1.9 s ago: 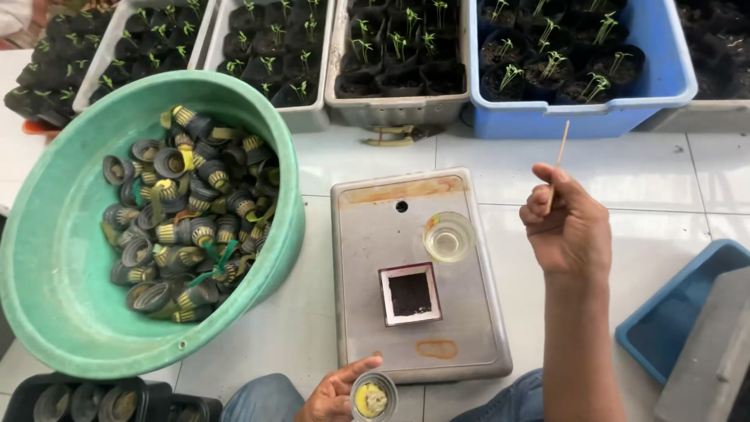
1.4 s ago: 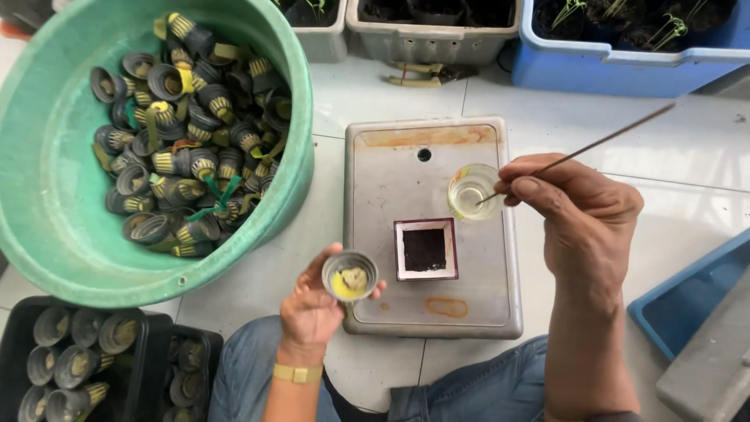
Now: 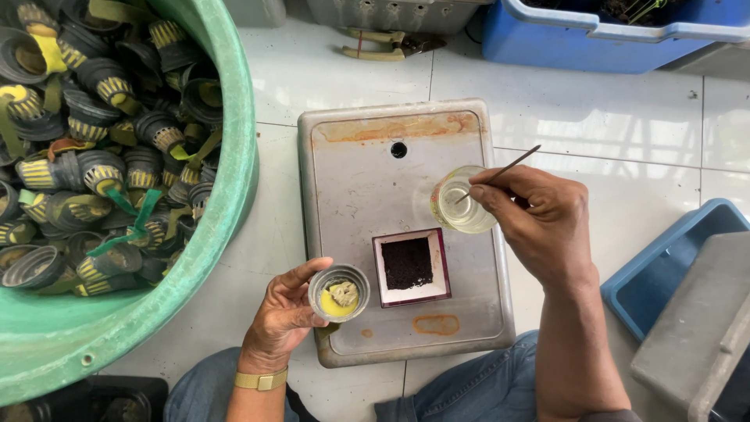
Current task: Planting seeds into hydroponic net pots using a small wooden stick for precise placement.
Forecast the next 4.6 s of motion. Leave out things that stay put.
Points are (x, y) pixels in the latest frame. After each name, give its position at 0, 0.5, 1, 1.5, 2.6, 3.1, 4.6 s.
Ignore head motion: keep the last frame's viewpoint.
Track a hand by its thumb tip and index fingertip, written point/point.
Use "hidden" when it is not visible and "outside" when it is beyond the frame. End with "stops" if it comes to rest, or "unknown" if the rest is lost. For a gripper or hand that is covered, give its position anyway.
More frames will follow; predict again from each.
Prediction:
thin wooden stick: (498, 173) (559, 186) (568, 193) (455, 262) (430, 266) (494, 203) (494, 276)
gray net pot with yellow sponge: (339, 294) (331, 286) (332, 279) (337, 281) (339, 286) (326, 277) (392, 305)
left hand: (323, 319)/(327, 263) (323, 312)/(316, 256) (326, 312)/(314, 250) (328, 313)/(320, 249) (328, 317)/(320, 257) (322, 314)/(311, 245) (388, 321)/(367, 287)
right hand: (479, 183)/(477, 174) (528, 173)/(535, 169) (536, 187)/(532, 182) (438, 271)/(430, 264) (421, 277)/(411, 269) (485, 217)/(477, 218) (470, 274)/(462, 266)

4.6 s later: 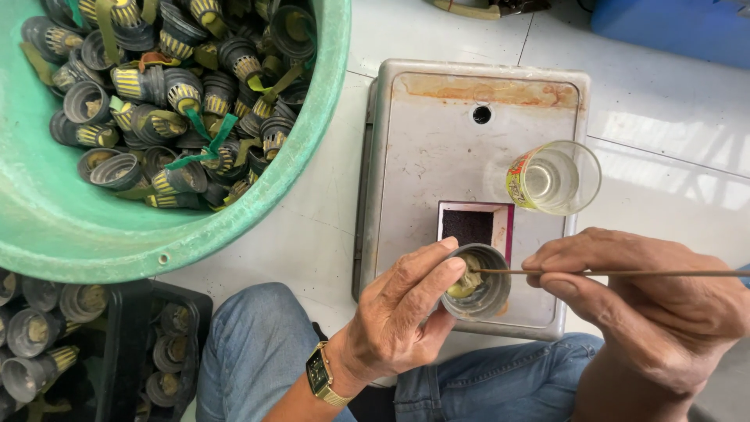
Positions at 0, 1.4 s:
right hand: (577, 266)/(569, 256) (521, 270)/(535, 249)

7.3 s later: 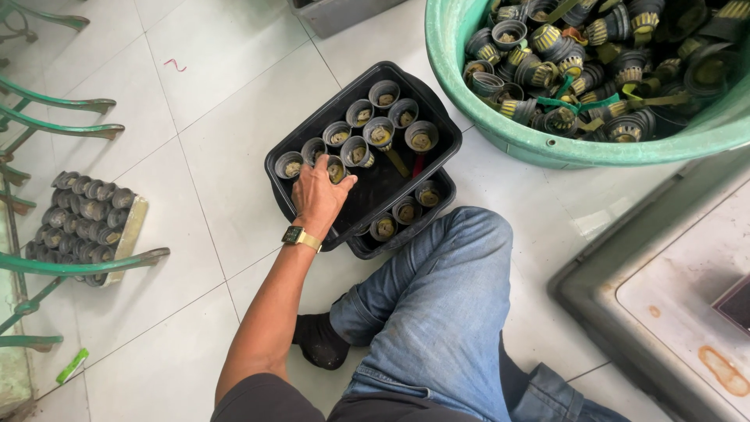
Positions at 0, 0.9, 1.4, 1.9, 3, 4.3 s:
gray net pot with yellow sponge: (335, 171) (305, 193) stops
gray net pot with green wick: (560, 120) (573, 104) (580, 95) outside outside outside
left hand: (353, 176)/(324, 153) (559, 109)/(552, 101) (564, 109)/(557, 92) outside (721, 327)/(720, 325) (677, 294)/(696, 272)

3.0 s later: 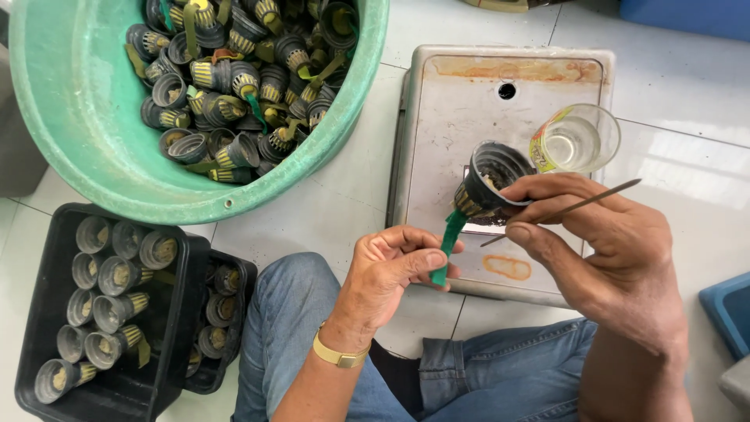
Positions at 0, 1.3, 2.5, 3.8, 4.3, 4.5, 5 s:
thin wooden stick: (561, 212) hidden (546, 253) (546, 274) (543, 279) (547, 290) (539, 277)
gray net pot with green wick: (492, 182) (437, 230) (405, 228) (424, 234) stops
left hand: (436, 254)/(441, 249) (402, 244)/(406, 212) (408, 253)/(422, 207) (422, 243)/(442, 226) (426, 244)/(437, 225) stops
right hand: (514, 231)/(521, 219) (465, 277)/(466, 266) (496, 253)/(490, 238) (477, 268)/(483, 249) (477, 274)/(483, 251) (478, 271)/(484, 252) (475, 267)/(482, 250)

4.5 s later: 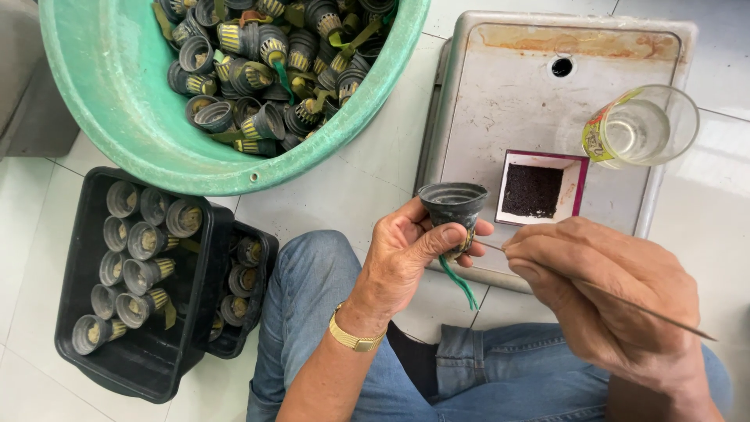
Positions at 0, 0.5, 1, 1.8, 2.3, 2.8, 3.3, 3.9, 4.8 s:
thin wooden stick: (595, 290) (586, 274) (584, 275) (522, 331) (583, 317) (548, 322) (563, 322) (628, 283) (647, 286)
gray net pot with green wick: (452, 212) (451, 211) (453, 211) (442, 205) (444, 209) (447, 211) (454, 213) (448, 219) (460, 237)
left hand: (456, 228)/(467, 207) (456, 225)/(466, 206) (458, 225)/(466, 205) (442, 214)/(458, 200) (436, 221)/(426, 143) (443, 242)/(437, 155) (447, 243)/(444, 160) (438, 242)/(446, 156) (455, 271)/(435, 174)
right hand: (514, 262)/(524, 242) (511, 258)/(520, 239) (507, 258)/(517, 240) (488, 294)/(478, 264) (500, 271)/(507, 253) (485, 261)/(491, 246) (479, 258)/(485, 237) (515, 255)/(517, 237) (568, 266)/(569, 244)

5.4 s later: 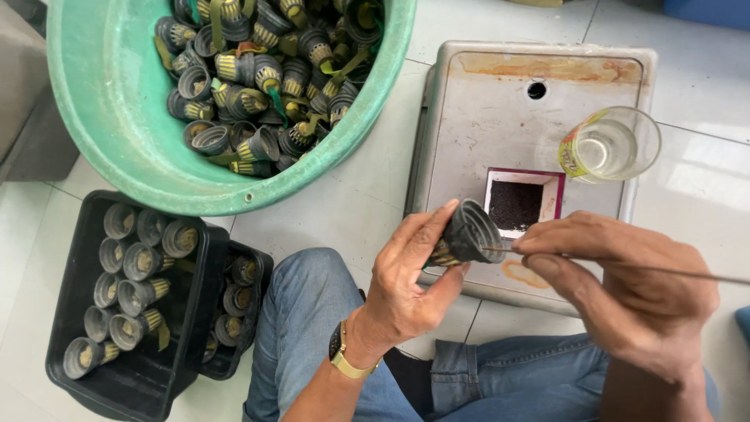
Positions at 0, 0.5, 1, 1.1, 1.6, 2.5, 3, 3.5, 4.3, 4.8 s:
thin wooden stick: (616, 264) (613, 240) (604, 305) (608, 305) (603, 310) (568, 307) (561, 303) (589, 287) (581, 285) (581, 289)
gray net pot with green wick: (468, 236) (466, 230) (468, 262) (468, 262) (477, 257) (477, 258) (478, 258) (482, 261) stops
left hand: (459, 266)/(455, 202) (461, 258)/(452, 200) (461, 271)/(464, 213) (469, 276)/(467, 217) (471, 269)/(467, 221) (468, 267)/(466, 226) (467, 267)/(467, 225) (476, 269)/(472, 227) stops
right hand: (539, 259)/(541, 233) (536, 240)/(532, 223) (509, 301)/(492, 277) (511, 296)/(496, 271) (503, 273)/(506, 254) (496, 273)/(497, 254) (488, 278)/(490, 256) (506, 263)/(507, 243) (504, 268)/(505, 249) (498, 264)/(503, 244)

